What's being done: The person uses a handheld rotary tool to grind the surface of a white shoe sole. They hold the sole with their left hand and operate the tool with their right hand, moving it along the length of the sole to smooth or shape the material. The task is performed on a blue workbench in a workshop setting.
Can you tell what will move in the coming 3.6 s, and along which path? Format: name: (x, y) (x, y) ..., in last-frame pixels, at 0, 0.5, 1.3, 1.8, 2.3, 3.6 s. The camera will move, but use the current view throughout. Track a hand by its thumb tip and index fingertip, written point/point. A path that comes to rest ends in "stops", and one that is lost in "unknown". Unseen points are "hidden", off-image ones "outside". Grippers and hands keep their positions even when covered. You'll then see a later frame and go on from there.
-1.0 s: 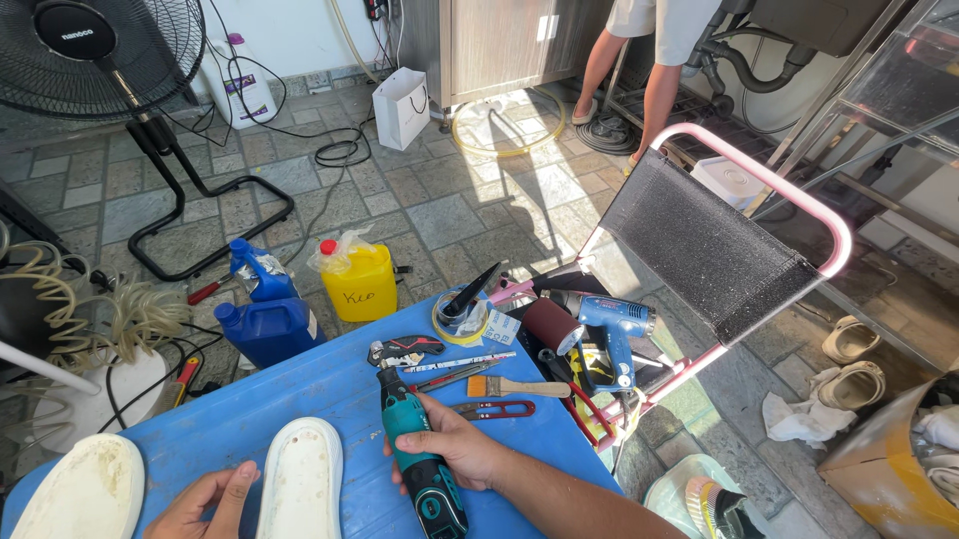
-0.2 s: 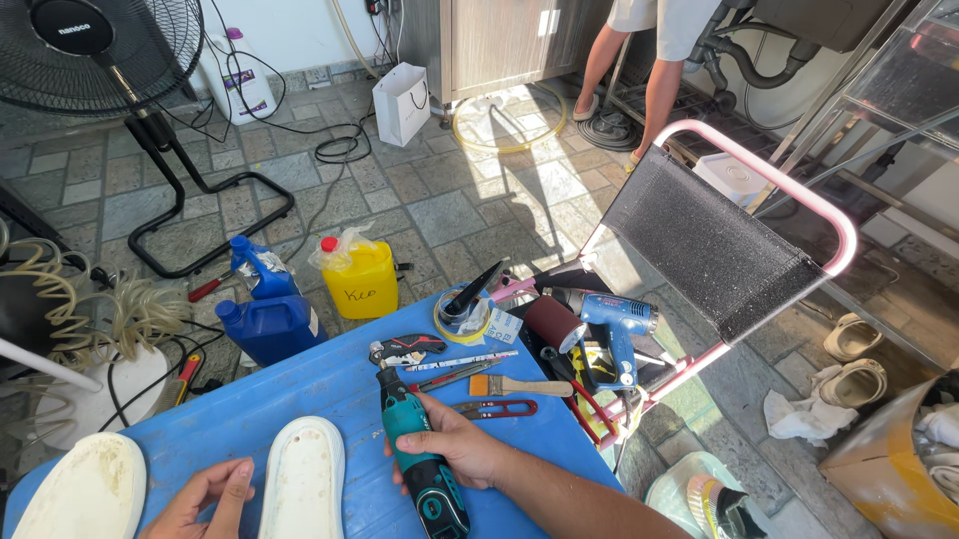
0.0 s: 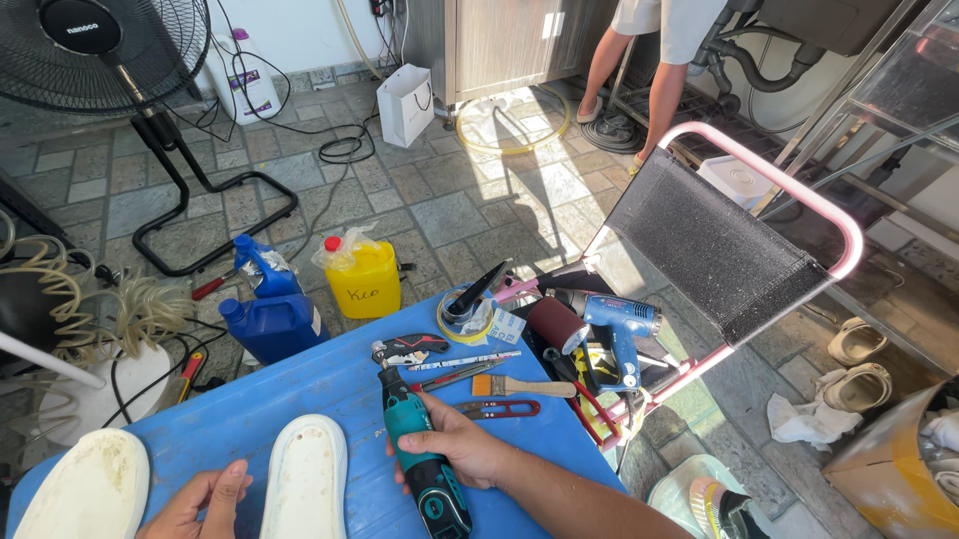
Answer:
teal and black rotary tool: (421, 454) (420, 462) (413, 452) (412, 472) (417, 464) (416, 449)
left hand: (237, 466)/(238, 470) outside (217, 433)/(221, 427) (259, 472)/(249, 438) (268, 461)/(263, 434) (272, 446)/(262, 449)

